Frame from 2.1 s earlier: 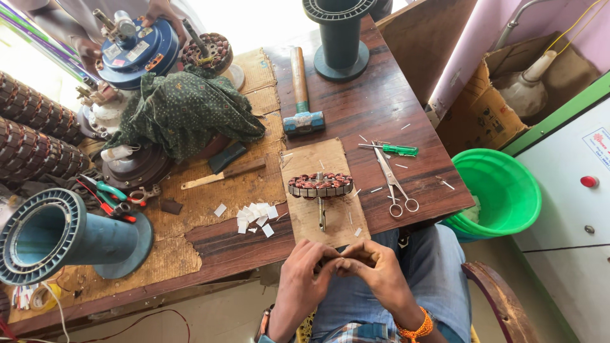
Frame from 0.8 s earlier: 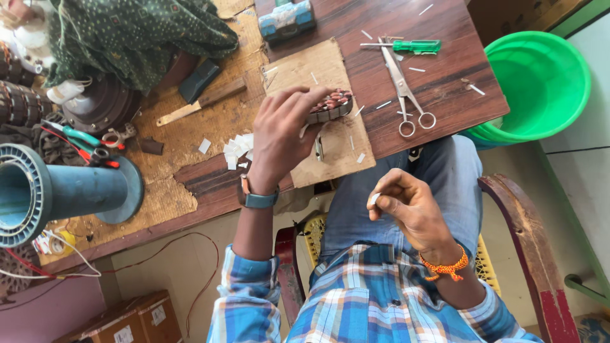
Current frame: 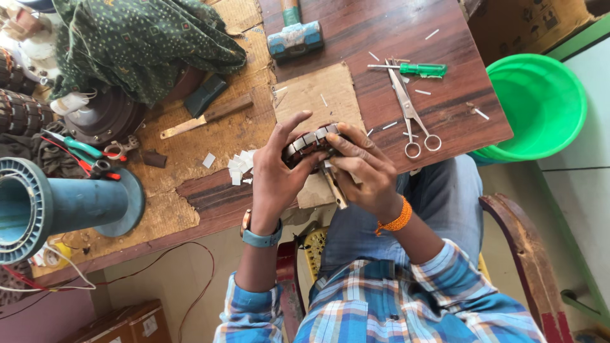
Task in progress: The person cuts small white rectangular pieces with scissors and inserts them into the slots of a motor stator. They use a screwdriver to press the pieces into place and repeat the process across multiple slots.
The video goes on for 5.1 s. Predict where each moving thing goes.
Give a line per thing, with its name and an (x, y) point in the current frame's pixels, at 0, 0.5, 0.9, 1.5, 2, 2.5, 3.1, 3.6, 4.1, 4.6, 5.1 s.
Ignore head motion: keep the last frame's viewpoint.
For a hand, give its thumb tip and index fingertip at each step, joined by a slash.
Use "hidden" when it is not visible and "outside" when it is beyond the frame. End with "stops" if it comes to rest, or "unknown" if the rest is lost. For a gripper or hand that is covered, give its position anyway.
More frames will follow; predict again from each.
motor stator with copper windings and shaft: (313, 145) (313, 122) (318, 126) (320, 130) (322, 140) (307, 143) (296, 154) (297, 146) (299, 146) (299, 153) (311, 150)
small white insulation piece: (328, 164) (325, 145) (322, 146) (327, 150) (323, 144) (318, 138) (303, 154) (303, 146) (306, 145) (302, 155) (314, 154)
left hand: (324, 155)/(308, 114) (315, 127)/(303, 96) (320, 132)/(309, 92) (326, 137)/(322, 108) (330, 147)/(325, 122) (316, 153)/(310, 127) (303, 162)/(300, 132) (304, 157)/(302, 127) (307, 157)/(305, 128) (292, 164)/(300, 135) (311, 163)/(316, 133)
right hand: (332, 158)/(334, 160) (328, 146)/(333, 140) (324, 145)/(329, 142) (330, 147)/(336, 143) (344, 128)/(348, 121) (333, 141)/(328, 132) (314, 151)/(312, 146) (315, 149)/(310, 139) (318, 150)/(315, 139) (316, 159)/(309, 149) (330, 152)/(324, 149)

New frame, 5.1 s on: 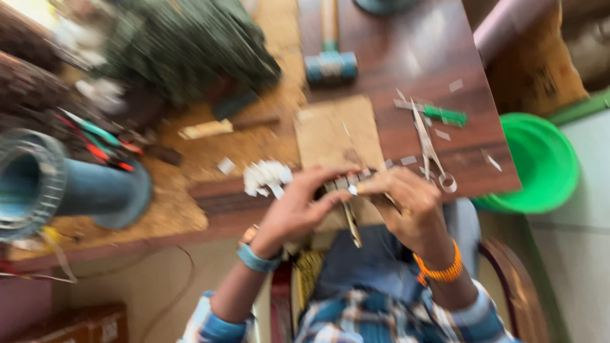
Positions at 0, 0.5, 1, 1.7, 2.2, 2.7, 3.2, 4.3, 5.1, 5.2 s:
motor stator with copper windings and shaft: (345, 184) (354, 193) (351, 194) (340, 212) (341, 213) (348, 204) (345, 201) (364, 157) stops
steel scissors: (427, 148) (427, 148) (427, 148) (427, 148) (427, 148) (427, 148) (427, 148) (434, 159) (440, 192) (439, 191)
small white insulation piece: (353, 190) (359, 202) (354, 202) (341, 221) (343, 227) (354, 216) hidden hidden hidden hidden
small white insulation piece: hidden hidden hidden hidden hidden hidden hidden hidden (259, 208) (272, 211)
left hand: (346, 196)/(354, 168) (357, 206)/(362, 177) (352, 207)/(355, 179) (336, 228)/(345, 194) (350, 228)/(328, 204) (358, 223)/(338, 204) (345, 212)/(336, 190) (257, 200)/(247, 201) (254, 215)/(264, 208) (276, 213)/(285, 208)
right hand: (369, 189)/(365, 186) (376, 205)/(368, 200) (370, 215)/(359, 202) (345, 221)/(353, 191) (347, 227)/(350, 201) (353, 219)/(361, 199) (366, 223)/(380, 194) (440, 203)/(447, 199) (446, 230)/(459, 202) (445, 231)/(459, 197)

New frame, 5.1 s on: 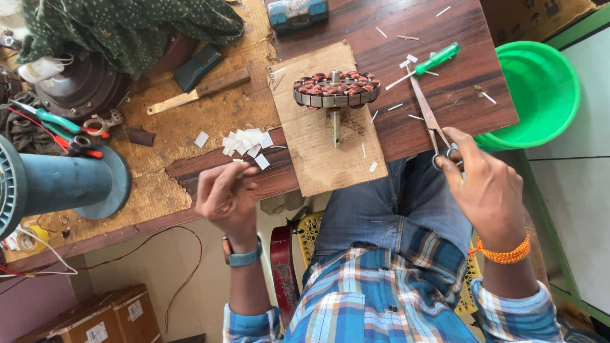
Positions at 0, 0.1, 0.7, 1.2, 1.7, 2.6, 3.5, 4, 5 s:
steel scissors: (431, 122) (431, 121) (432, 168) (380, 216) (381, 218) (383, 218) (451, 186) (437, 192) (383, 216)
small white insulation piece: (238, 162) (252, 164) (342, 174) (366, 185) (365, 188) (364, 190) hidden hidden (371, 190)
left hand: (236, 170)/(243, 161) (258, 165)/(266, 158) (339, 176)/(340, 165) (360, 178)/(361, 175) (359, 181)/(359, 178) (359, 181)/(358, 181) (391, 218)/(395, 209) (391, 213)/(393, 207) (366, 187)/(367, 179)
right hand: (439, 159)/(450, 128) (438, 162)/(451, 123) (408, 217)/(401, 201) (394, 281)/(362, 236) (397, 282)/(364, 238) (393, 272)/(374, 243) (402, 219)/(400, 201) (394, 209)/(400, 199) (386, 271)/(360, 222)

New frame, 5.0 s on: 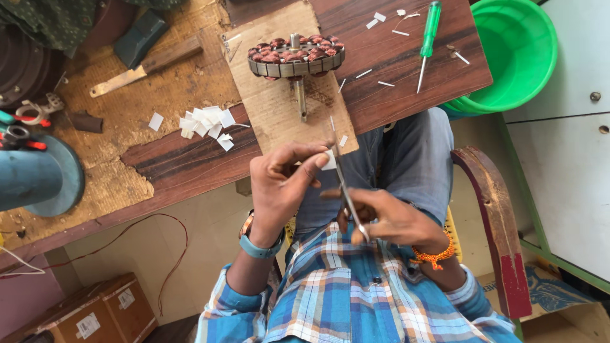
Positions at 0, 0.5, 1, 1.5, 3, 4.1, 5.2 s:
steel scissors: (344, 186) (338, 188) (339, 186) (371, 169) (342, 192) (367, 10) (400, 11)
small white insulation piece: (328, 160) (314, 155) (312, 156) (300, 140) (313, 157) (248, 198) (366, 163)
left hand: (322, 157)/(323, 149) (306, 150)/(307, 150) (306, 149)/(307, 151) (292, 139)/(293, 136) (303, 158)/(304, 154) (242, 200)/(244, 193) (359, 168)/(359, 166)
right hand: (348, 240)/(324, 194) (345, 255)/(320, 206) (355, 236)/(326, 208) (362, 226)/(350, 207) (349, 249)/(341, 228) (362, 46)/(368, 30) (374, 165)/(376, 154)

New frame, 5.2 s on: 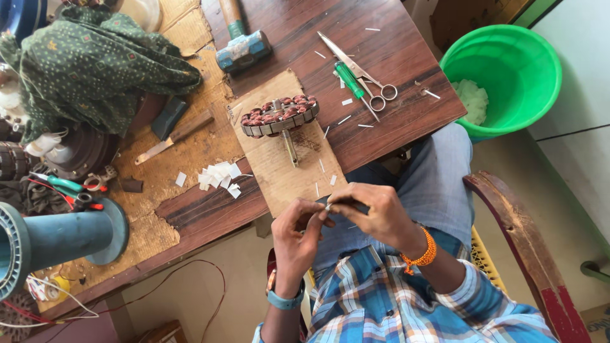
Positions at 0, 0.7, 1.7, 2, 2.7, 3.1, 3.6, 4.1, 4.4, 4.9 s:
small white insulation piece: (328, 206) (295, 180) (299, 178) (329, 169) hidden hidden (325, 191) (313, 193) (307, 195) (326, 216)
left hand: (323, 211)/(323, 209) (293, 187)/(293, 183) (303, 181)/(292, 172) (325, 176)/(318, 165) (321, 178)/(317, 173) (327, 186)/(326, 182) (324, 192)/(315, 195) (317, 195)/(307, 192) (305, 196)/(296, 193) (320, 221)/(314, 215)
right hand: (335, 207)/(334, 197) (298, 189)/(296, 180) (302, 175)/(303, 172) (331, 166)/(336, 156) (326, 180)/(326, 169) (332, 186)/(333, 177) (328, 194)/(327, 178) (316, 189)/(321, 179) (315, 200)/(312, 187) (331, 210)/(331, 208)

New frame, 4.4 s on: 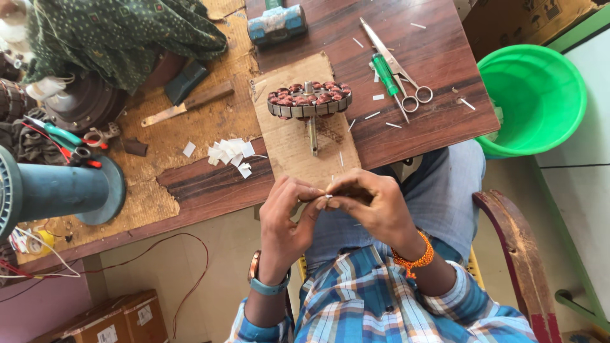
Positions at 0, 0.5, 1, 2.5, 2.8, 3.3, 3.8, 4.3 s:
small white insulation piece: (328, 196) (344, 221) (378, 206) (296, 98) (302, 104) (302, 96) (289, 96) (282, 103)
left hand: (327, 198)/(319, 193) (337, 226)/(334, 219) (335, 145)/(361, 119) (283, 85)/(278, 46) (284, 97)/(285, 56) (299, 105)/(294, 70) (295, 108)/(287, 73) (278, 111)/(281, 74)
right hand: (334, 203)/(333, 189) (348, 215)/(347, 213) (386, 203)/(383, 197) (298, 91)/(306, 87) (306, 99)/(314, 94) (311, 97)/(304, 91) (304, 97)/(297, 87) (292, 105)/(286, 94)

